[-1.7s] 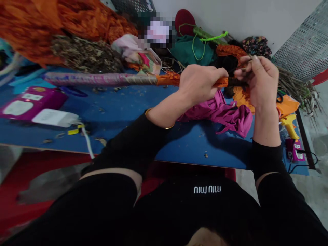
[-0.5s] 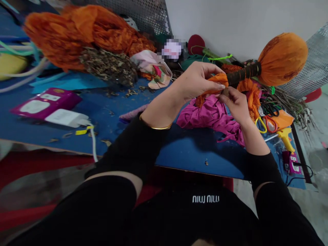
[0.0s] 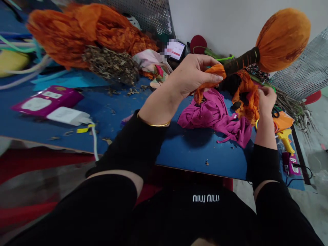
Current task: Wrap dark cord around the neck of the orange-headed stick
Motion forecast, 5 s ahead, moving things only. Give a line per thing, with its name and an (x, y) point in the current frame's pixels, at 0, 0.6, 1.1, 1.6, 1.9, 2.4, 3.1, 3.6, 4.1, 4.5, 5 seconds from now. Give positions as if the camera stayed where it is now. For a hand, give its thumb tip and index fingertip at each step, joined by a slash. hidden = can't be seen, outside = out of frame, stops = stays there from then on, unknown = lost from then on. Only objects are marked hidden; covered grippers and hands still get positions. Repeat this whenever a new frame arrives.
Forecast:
stick with orange cloth head: (226, 69) (233, 83) (233, 82) (234, 92) (233, 90) (236, 91) (232, 93) (232, 93) (238, 90) (238, 90) (237, 82)
dark cord: (249, 81) (232, 97) (242, 91) (244, 93) (243, 89) (240, 91) (238, 92) (238, 92) (244, 90) (245, 88) (244, 85)
left hand: (223, 81)/(224, 70) (228, 95)/(229, 85) (231, 93)/(229, 85) (230, 99)/(230, 93) (230, 91)/(228, 90) (226, 89)/(227, 87) (226, 104)/(222, 104) (229, 100)/(222, 100) (226, 97)/(241, 85) (225, 98)/(235, 85) (224, 92)/(234, 77)
right hand: (258, 91)/(259, 89) (220, 93)/(223, 99) (256, 87)/(238, 101) (252, 86)/(237, 97) (249, 83)/(238, 96) (234, 84)/(231, 87) (234, 85)/(227, 89) (234, 85)/(226, 89) (242, 81)/(232, 90) (246, 80)/(238, 94) (255, 81)/(241, 93)

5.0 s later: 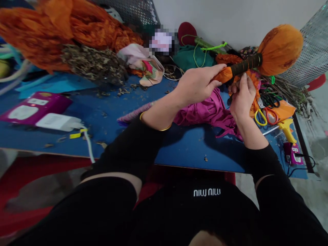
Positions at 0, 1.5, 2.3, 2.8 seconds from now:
stick with orange cloth head: (232, 71) (227, 74) (229, 89) (229, 94)
dark cord: (239, 74) (242, 76) (240, 79) (238, 83)
left hand: (217, 84)/(227, 66) (215, 82)/(221, 68) (219, 93)/(227, 83) (217, 95)/(228, 87)
right hand: (251, 68)/(237, 83) (229, 75)/(233, 86) (229, 77)/(230, 83) (229, 83)/(238, 91)

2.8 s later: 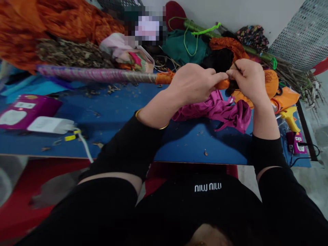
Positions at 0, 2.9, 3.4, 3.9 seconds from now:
stick with orange cloth head: (227, 83) (199, 13) (221, 39) (226, 48)
dark cord: (235, 69) (238, 54) (250, 51) (230, 62)
left hand: (213, 85)/(225, 75) (192, 47)/(198, 5) (209, 65)/(218, 33) (212, 68)/(221, 43)
right hand: (226, 70)/(236, 79) (268, 74)/(272, 69) (266, 68)/(268, 53) (213, 65)/(209, 73)

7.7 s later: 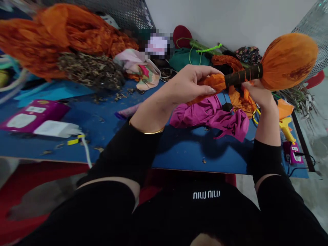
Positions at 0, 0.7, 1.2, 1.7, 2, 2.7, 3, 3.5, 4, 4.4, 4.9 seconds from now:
stick with orange cloth head: (225, 81) (224, 73) (225, 81) (223, 84) (223, 87) (226, 91) (228, 92) (229, 94) (224, 86) (219, 86) (220, 65)
dark cord: (239, 82) (235, 78) (232, 79) (233, 81) (233, 84) (233, 80) (234, 81) (236, 79) (242, 72) (277, 63) (224, 77)
left hand: (213, 92)/(223, 80) (215, 87)/(226, 69) (216, 90)/(226, 79) (214, 92)/(222, 85) (215, 95)/(222, 89) (214, 96)/(221, 84) (217, 98)/(225, 84) (218, 100)/(229, 88) (212, 92)/(222, 80) (211, 94)/(217, 83) (208, 81)/(216, 65)
right hand: (233, 81)/(238, 88) (242, 74)/(226, 85) (234, 79)/(219, 87) (234, 72)/(228, 91) (232, 74)/(226, 91) (230, 66)/(225, 79) (232, 65)/(229, 81) (232, 65)/(231, 80) (249, 65)/(247, 78) (288, 62)/(277, 70) (219, 82)/(216, 87)

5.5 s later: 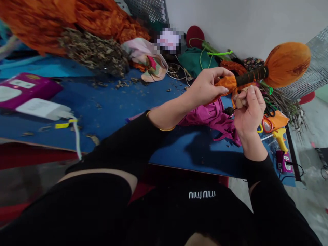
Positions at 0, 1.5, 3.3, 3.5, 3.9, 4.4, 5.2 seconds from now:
stick with orange cloth head: (236, 82) (232, 96) (233, 91) (233, 84) (230, 79) (232, 87) (234, 88)
left hand: (225, 91)/(234, 80) (222, 101)/(228, 95) (220, 96)/(233, 86) (223, 90)/(233, 79) (219, 86)/(228, 74) (222, 92)/(227, 83) (232, 87)/(228, 88)
right hand: (251, 87)/(232, 89) (254, 79)/(239, 87) unknown

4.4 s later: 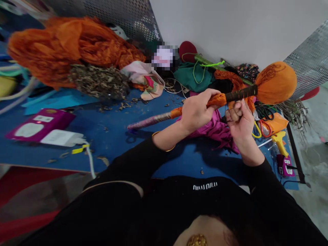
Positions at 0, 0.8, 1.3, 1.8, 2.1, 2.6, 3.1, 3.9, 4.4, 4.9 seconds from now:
stick with orange cloth head: (225, 98) (226, 101) (223, 102) (222, 102) (220, 104) (220, 104) (221, 103) (222, 103) (224, 102) (225, 100)
dark cord: (234, 104) (230, 100) (227, 102) (225, 101) (223, 103) (224, 101) (225, 102) (225, 102) (227, 101) (228, 99)
left hand: (216, 105)/(220, 95) (223, 102)/(221, 100) (216, 93)/(212, 96) (217, 104)/(218, 103) (213, 94)/(214, 96) (209, 68)/(202, 83) (204, 86)/(205, 89) (211, 95)/(215, 95) (227, 101)/(224, 95) (216, 104)/(218, 104)
right hand: (243, 96)/(236, 109) (233, 100)/(229, 96) (229, 101)/(224, 96) (226, 98)/(222, 98) (224, 99)/(219, 99) (226, 97)/(220, 99) (225, 99)/(221, 102) (227, 100)/(222, 99) (228, 98)/(224, 97) (228, 94)/(225, 96)

